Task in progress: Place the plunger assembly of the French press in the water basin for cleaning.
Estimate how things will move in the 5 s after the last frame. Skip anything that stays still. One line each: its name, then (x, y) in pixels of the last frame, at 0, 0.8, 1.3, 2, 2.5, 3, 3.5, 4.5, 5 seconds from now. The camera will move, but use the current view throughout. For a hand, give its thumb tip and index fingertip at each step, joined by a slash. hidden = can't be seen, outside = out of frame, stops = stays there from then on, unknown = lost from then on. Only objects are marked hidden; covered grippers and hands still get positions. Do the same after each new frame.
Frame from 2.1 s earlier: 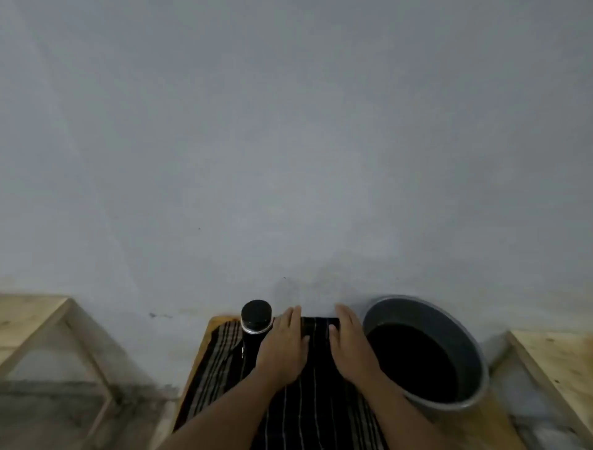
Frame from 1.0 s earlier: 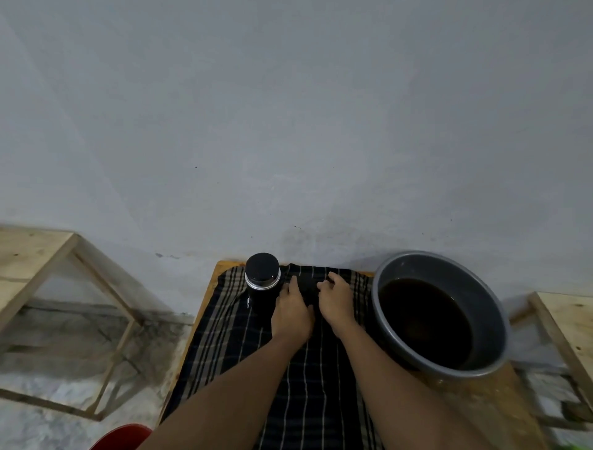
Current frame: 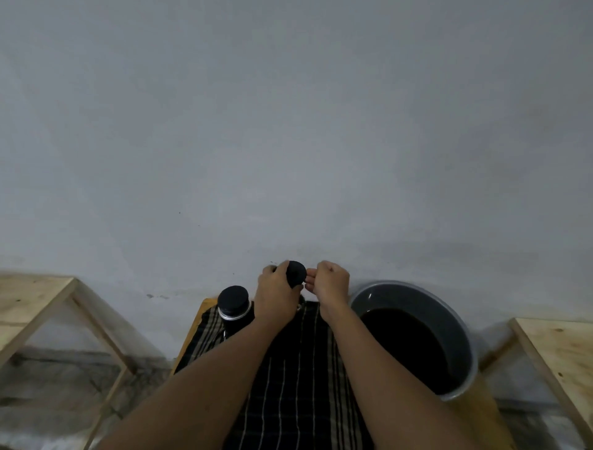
French press plunger with black lid: (296, 280) (383, 332) (396, 328) (392, 342) (390, 338) (391, 325) (389, 335) (394, 341) (396, 339)
left hand: (297, 285)/(290, 265) (386, 331)/(367, 321) (400, 333)/(389, 311) (382, 335)/(374, 343) (381, 334)/(372, 346) (374, 325)/(369, 334) (384, 332)/(366, 332) (384, 341)/(385, 348) (384, 338)/(384, 342)
right hand: (321, 268)/(318, 264) (430, 312)/(422, 313) (422, 338)/(416, 345) (434, 339)/(432, 339) (421, 327)/(418, 328) (412, 311)/(401, 317) (421, 328)/(418, 329) (393, 331)/(384, 338) (391, 324)/(377, 339)

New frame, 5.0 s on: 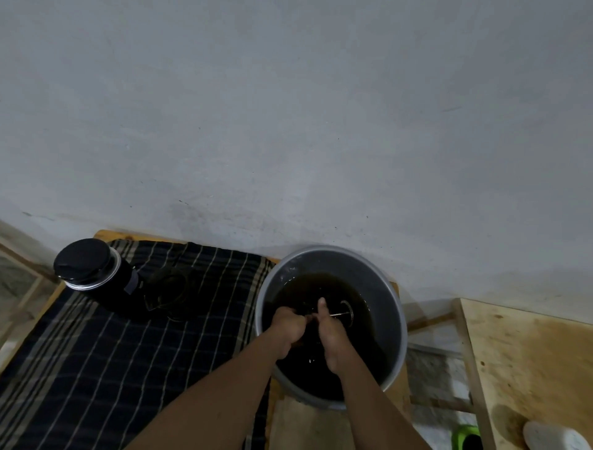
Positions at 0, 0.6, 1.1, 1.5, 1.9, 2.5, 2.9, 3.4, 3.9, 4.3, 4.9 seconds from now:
French press plunger with black lid: (324, 315) (324, 312) (325, 313) (322, 313) (323, 309) (318, 297) (315, 299) (328, 290) (323, 297) (322, 314) (321, 307)
left hand: (310, 315)/(310, 317) (314, 311)/(304, 304) (337, 318)/(315, 305) (328, 316)/(305, 303) (324, 311)/(305, 301) (304, 294)/(299, 297) (300, 294)/(293, 295) (325, 298)/(306, 269) (313, 309)/(298, 283) (325, 320)/(307, 287) (306, 312)/(298, 313)
right hand: (322, 300)/(303, 313) (322, 303)/(308, 316) (335, 327)/(332, 329) (334, 328)/(331, 332) (334, 324)/(328, 322) (330, 289)/(340, 266) (330, 290)/(331, 276) (354, 301)/(348, 292) (356, 297)/(348, 291) (341, 329)/(330, 330) (343, 302)/(338, 295)

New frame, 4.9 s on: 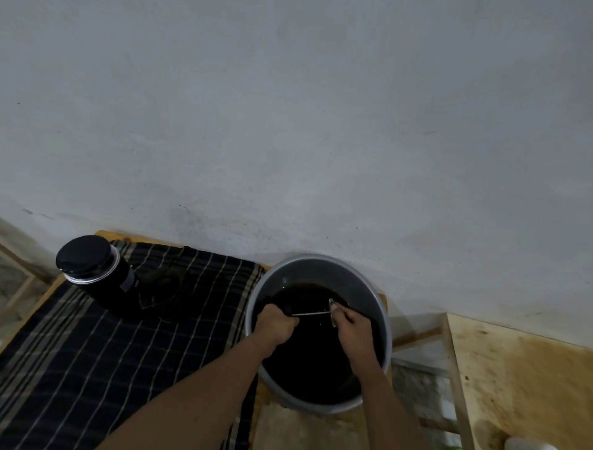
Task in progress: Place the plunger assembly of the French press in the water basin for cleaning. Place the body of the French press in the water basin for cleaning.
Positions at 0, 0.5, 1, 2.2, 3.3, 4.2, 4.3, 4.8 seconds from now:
French press plunger with black lid: (309, 314) (315, 309) (217, 297) (154, 362) stops
French press carafe with black frame: (165, 294) (165, 294) (165, 294) (171, 297) (315, 309) (305, 322) (307, 326) (316, 316)
left hand: (295, 318)/(287, 320) (302, 312)/(294, 309) (200, 290)/(182, 281) (152, 323)/(151, 291) (299, 330)/(308, 290) (289, 339)/(296, 305) (290, 340)/(297, 305) (321, 333)/(311, 310)
right hand: (331, 309)/(327, 303) (347, 299)/(335, 304) (274, 291)/(256, 304) (174, 284)/(184, 273) (349, 306)/(342, 311) (333, 293)/(321, 312) (347, 298)/(337, 313) (330, 302)/(335, 294)

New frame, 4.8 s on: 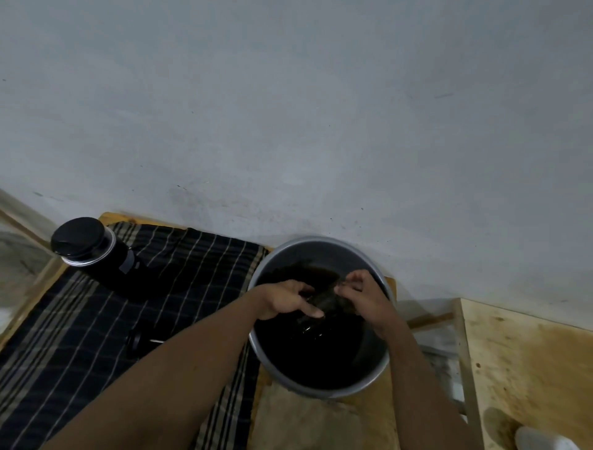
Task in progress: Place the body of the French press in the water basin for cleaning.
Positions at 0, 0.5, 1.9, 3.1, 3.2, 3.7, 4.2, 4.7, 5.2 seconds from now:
French press carafe with black frame: (320, 301) (318, 299) (313, 312) (315, 329) (320, 330) (314, 317) (314, 282) (317, 274) (270, 239)
left hand: (323, 318)/(315, 294) (319, 274)/(306, 269) (296, 337)/(293, 305) (297, 336)/(298, 313) (300, 327)/(301, 312) (310, 305)/(300, 306) (334, 275)/(311, 255) (322, 280)/(304, 247) (283, 243)/(255, 205)
right hand: (334, 287)/(339, 279) (340, 289)/(320, 312) (336, 287)/(329, 298) (344, 293)/(339, 307) (330, 297)/(328, 315) (333, 304)/(334, 299) (337, 297)/(310, 293) (344, 274)/(325, 276) (304, 227)/(293, 237)

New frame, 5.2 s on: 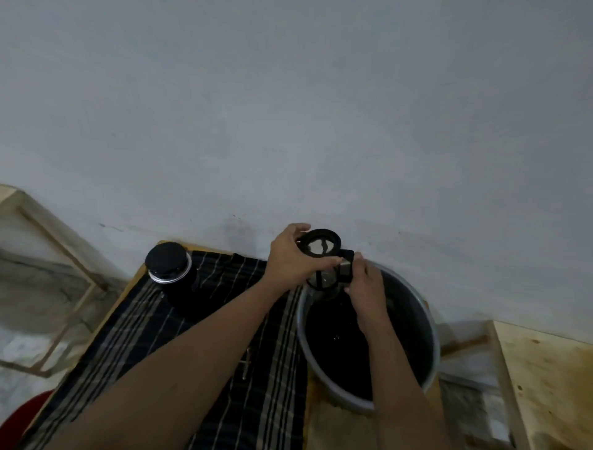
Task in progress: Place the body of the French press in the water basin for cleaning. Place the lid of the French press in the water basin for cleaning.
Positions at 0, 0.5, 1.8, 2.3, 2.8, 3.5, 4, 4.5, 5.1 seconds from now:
French press carafe with black frame: (322, 260) (252, 293) (244, 297) stops
round black grinder lid: (167, 258) (167, 258) (158, 257) (157, 254) (205, 228) (355, 351) (351, 325) (351, 326) (354, 320)
left hand: (337, 262)/(308, 230) (261, 303)/(238, 271) (186, 276)/(158, 252) (170, 257)/(157, 251) (193, 199)/(209, 235) (344, 342)/(341, 348) (343, 331)/(342, 321) (341, 336)/(343, 337) (336, 325)/(344, 318)
right hand: (355, 248)/(340, 259) (274, 286)/(262, 299) (147, 272)/(163, 251) (167, 237)/(167, 241) (219, 206)/(224, 225) (365, 344)/(364, 354) (359, 322)/(357, 330) (354, 335)/(354, 323) (362, 333)/(357, 322)

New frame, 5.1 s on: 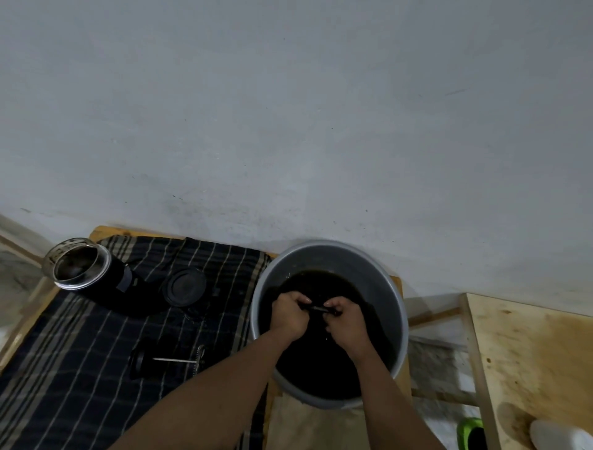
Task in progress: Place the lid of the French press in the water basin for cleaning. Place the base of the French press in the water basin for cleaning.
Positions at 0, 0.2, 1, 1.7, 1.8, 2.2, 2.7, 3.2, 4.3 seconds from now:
round black grinder lid: (319, 308) (318, 301) (324, 309) (87, 356) (62, 355) (65, 363) (62, 364) stops
black coffee grinder body with clear top: (102, 276) (102, 276) (102, 276) (102, 276) (102, 276) (102, 276) (105, 278) (64, 258) (59, 254)
dark grinder base cup: (136, 300) (136, 300) (136, 300) (136, 300) (136, 300) (136, 300) (127, 301) (114, 304) (117, 306)
left hand: (300, 313)/(309, 304) (310, 309)/(310, 296) (312, 307)/(316, 297) (98, 337)/(93, 335) (71, 348)/(70, 337) (75, 373)/(86, 346) (118, 296)/(82, 260) (81, 263)/(65, 256) (74, 251)/(67, 245)
right hand: (328, 319)/(322, 309) (327, 308)/(327, 299) (337, 314)/(332, 304) (130, 335)/(124, 346) (104, 342)/(117, 339) (86, 359)/(83, 362) (121, 325)/(127, 305) (66, 341)/(107, 294) (63, 344)/(98, 308)

